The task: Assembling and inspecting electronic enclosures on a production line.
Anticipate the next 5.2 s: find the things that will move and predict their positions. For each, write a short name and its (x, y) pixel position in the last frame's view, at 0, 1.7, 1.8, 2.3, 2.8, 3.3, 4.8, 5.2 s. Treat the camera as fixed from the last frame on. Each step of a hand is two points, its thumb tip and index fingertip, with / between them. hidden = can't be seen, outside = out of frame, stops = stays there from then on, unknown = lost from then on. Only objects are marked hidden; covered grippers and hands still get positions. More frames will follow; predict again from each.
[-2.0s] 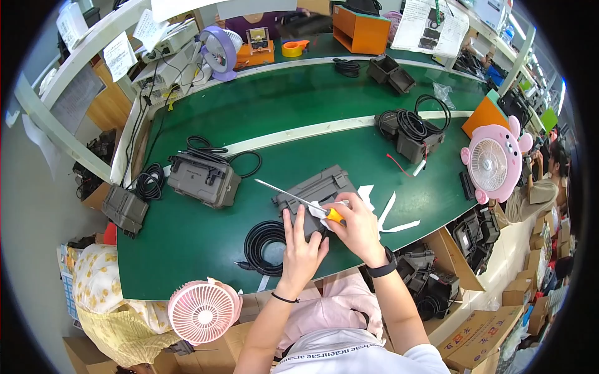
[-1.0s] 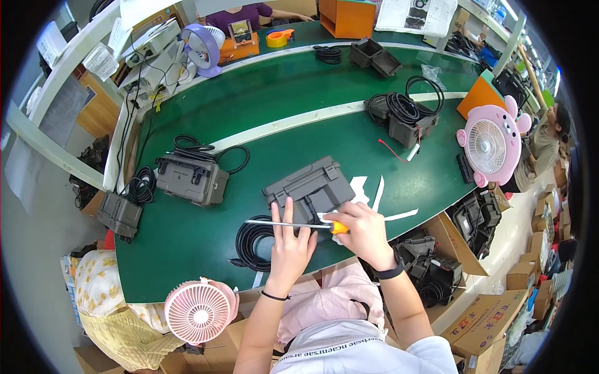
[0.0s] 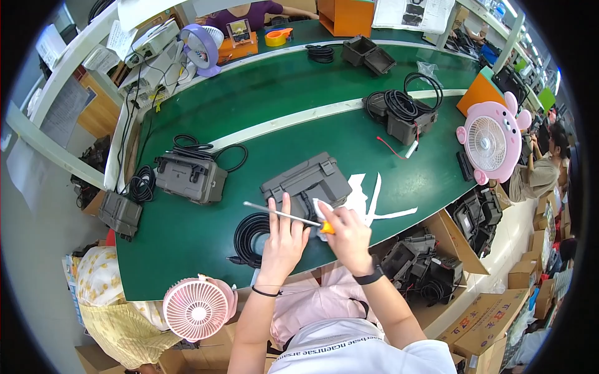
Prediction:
yellow-handled screwdriver: (299, 219) (292, 207) (288, 206) (290, 232) (302, 213) (288, 201) (453, 144) (431, 189)
white cloth: (354, 202) (359, 200) (358, 201) (357, 207) (361, 203) (364, 197) (433, 149) (430, 147)
gray lidded enclosure: (306, 187) (308, 186) (307, 186) (309, 189) (309, 188) (310, 188) (314, 199) (318, 210)
left hand: (307, 229)/(294, 224) (306, 229)/(294, 230) (306, 228)/(295, 228) (305, 231)/(294, 232) (305, 229)/(294, 230) (307, 234)/(297, 237) (312, 243)/(301, 246) (320, 262)/(311, 260)
right hand: (329, 230)/(322, 205) (323, 216)/(316, 197) (319, 217)/(313, 196) (321, 236)/(317, 208) (329, 223)/(323, 202) (321, 210)/(317, 197) (443, 157)/(447, 151) (414, 199)/(412, 192)

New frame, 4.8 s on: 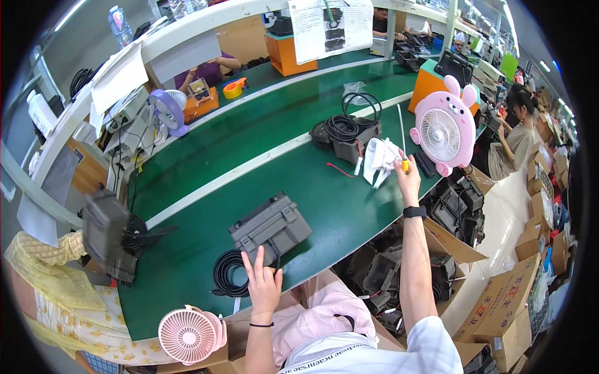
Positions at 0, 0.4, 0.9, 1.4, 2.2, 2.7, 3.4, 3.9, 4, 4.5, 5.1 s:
yellow-handled screwdriver: (403, 148) (388, 197) (356, 225) (330, 210) (312, 215) (333, 255) (280, 345) (324, 281) (329, 272) (312, 275) (324, 246)
gray lidded enclosure: (271, 230) (279, 240) (281, 242) (271, 227) (279, 245) (286, 260) (262, 288) (286, 248) (299, 237) (276, 249) (256, 252)
coiled black cable: (234, 273) (234, 273) (234, 273) (234, 273) (234, 273) (234, 273) (234, 273) (232, 274) (234, 275) (210, 266) (230, 257)
left hand: (280, 269)/(271, 273) (295, 285)/(285, 285) (274, 299)/(266, 292) (265, 272)/(250, 258) (258, 282)/(247, 266) (278, 289)/(242, 259) (211, 279)/(222, 261) (260, 277)/(237, 259) (262, 280)/(240, 264) (240, 285)/(216, 274) (285, 263)/(280, 248)
right hand: (396, 164)/(400, 156) (372, 210)/(371, 205) (336, 239)/(331, 230) (316, 228)/(313, 218) (316, 256)/(313, 212) (329, 268)/(323, 236) (290, 321)/(275, 332) (307, 284)/(326, 256) (311, 277)/(338, 242) (295, 283)/(318, 244) (310, 255)/(306, 244)

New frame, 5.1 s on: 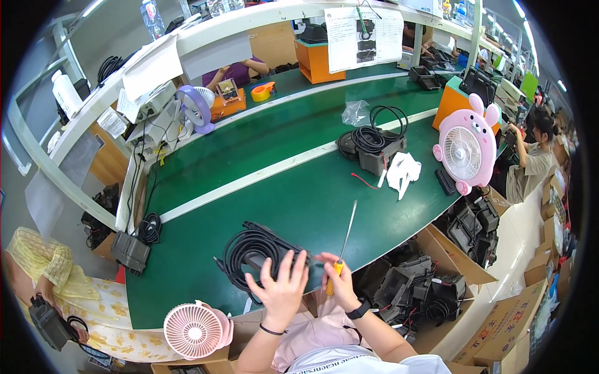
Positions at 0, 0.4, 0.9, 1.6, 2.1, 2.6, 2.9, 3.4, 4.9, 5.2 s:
yellow-handled screwdriver: (342, 254) (376, 162) (364, 156) (287, 253) (417, 266) (343, 229) (363, 239) (366, 244) (355, 254) (356, 255)
gray lidded enclosure: (276, 254) (216, 239) (178, 233) (184, 232) stops
coiled black cable: (249, 257) (190, 242) (173, 276) stops
gray lidded enclosure: (378, 153) (378, 153) (378, 146) (307, 219) (302, 249) (301, 249) (316, 249) (318, 250) (304, 259) (306, 263)
coiled black cable: (374, 135) (374, 135) (374, 135) (291, 222) (296, 260) (296, 269) (261, 281) (218, 267) stops
left hand: (303, 268)/(300, 252) (232, 236)/(223, 221) (202, 242)/(189, 221) (274, 276)/(261, 259) (292, 285)/(273, 267) (290, 290)/(273, 272) (244, 285)/(249, 272) (284, 289)/(271, 277) (294, 296)/(287, 286) (294, 313)/(290, 296)
right hand: (327, 263)/(324, 252) (374, 175)/(379, 162) (380, 166)/(379, 159) (309, 266)/(304, 257) (379, 262)/(382, 259) (340, 254)/(340, 240) (355, 264)/(357, 250) (353, 267)/(358, 252) (341, 285)/(347, 267) (342, 290)/(349, 269)

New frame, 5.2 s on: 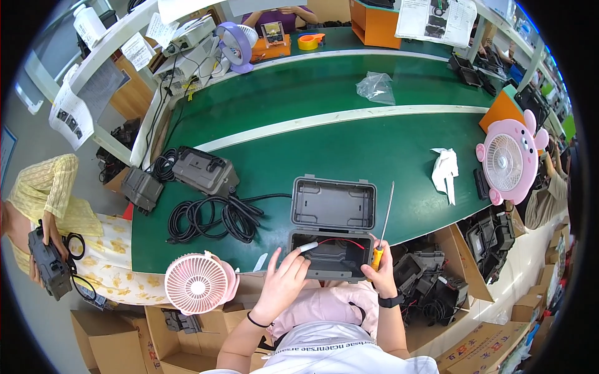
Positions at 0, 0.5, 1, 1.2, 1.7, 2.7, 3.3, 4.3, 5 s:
yellow-handled screwdriver: (384, 233) (395, 191) (417, 217) (408, 205) (391, 185) (396, 232) (376, 237) (373, 235) (377, 195)
gray lidded enclosure: (332, 229) (335, 238) (338, 241) (335, 230) (331, 226) (328, 234) (311, 236) (310, 232) (312, 215)
left hand: (306, 280)/(308, 261) (308, 283)/(315, 271) (317, 277)/(298, 260) (315, 269)/(290, 247) (312, 265)/(292, 251) (311, 257)/(278, 245) (286, 266)/(274, 262) (277, 257)/(270, 253) (283, 243)/(270, 199)
right hand: (361, 267)/(373, 246) (377, 211)/(388, 199) (381, 227)/(397, 213) (379, 219)/(390, 206) (373, 204)/(380, 192) (359, 254)/(375, 247) (342, 260)/(355, 253) (341, 259)/(355, 252) (354, 214)/(360, 211)

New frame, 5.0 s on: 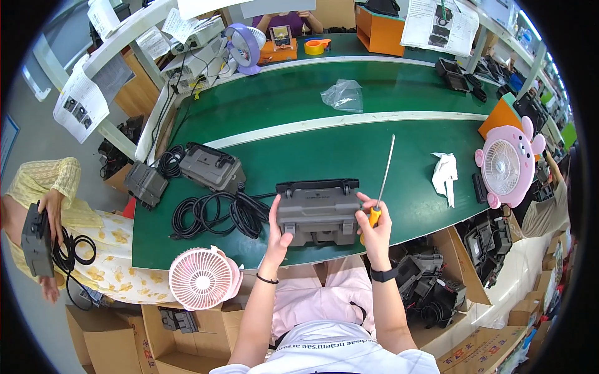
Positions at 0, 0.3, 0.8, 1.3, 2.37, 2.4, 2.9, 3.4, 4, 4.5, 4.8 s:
yellow-handled screwdriver: (381, 194) (371, 198) (363, 191) (343, 208) (308, 191) (307, 191) (313, 194) (368, 195) (359, 238) (339, 231) (339, 234)
gray lidded enclosure: (318, 212) (316, 209) (314, 210) (314, 212) (311, 198) (311, 198) (308, 197) (319, 195) (317, 196) stops
left hand: (290, 238)/(277, 197) (297, 226)/(276, 197) (298, 232)/(274, 204) (300, 237)/(273, 206) (314, 226)/(289, 189) (313, 227)/(290, 191) (310, 224)/(296, 203) (323, 203)/(321, 172) (311, 194)/(295, 166) (304, 216)/(275, 190) (303, 217)/(277, 191)
right hand: (358, 212)/(364, 210) (351, 221)/(360, 214) (346, 216)/(352, 201) (346, 220)/(351, 210) (331, 204)/(330, 182) (330, 205)/(329, 183) (328, 210)/(330, 186) (357, 218)/(360, 197) (366, 263)/(369, 244) (358, 258)/(356, 243) (355, 261)/(353, 244)

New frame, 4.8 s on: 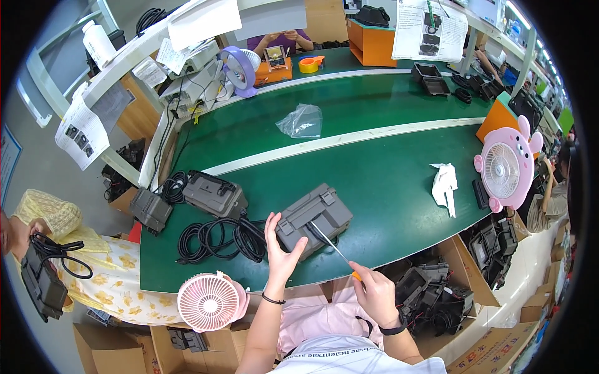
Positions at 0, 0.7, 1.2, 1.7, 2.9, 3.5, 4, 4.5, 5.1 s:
yellow-handled screwdriver: (341, 254) (339, 262) (330, 262) (330, 263) (384, 236) (386, 239) (382, 245) (371, 264) (372, 258)
gray lidded enclosure: (314, 220) (313, 219) (313, 219) (313, 220) (335, 253) (334, 254) (326, 254) (315, 258) (313, 252)
left hand: (305, 239)/(279, 215) (305, 242)/(279, 217) (306, 243)/(281, 219) (306, 244)/(283, 220) (282, 272)/(269, 265) (293, 268)/(279, 249) (309, 278)/(277, 243) (297, 284)/(268, 263) (296, 268)/(271, 244)
right hand: (358, 279)/(355, 263) (350, 284)/(349, 268) (345, 287)/(343, 273) (343, 291)/(343, 274) (364, 264)/(377, 247) (363, 264)/(377, 249) (357, 270)/(372, 251) (346, 291)/(359, 278) (351, 286)/(362, 270)

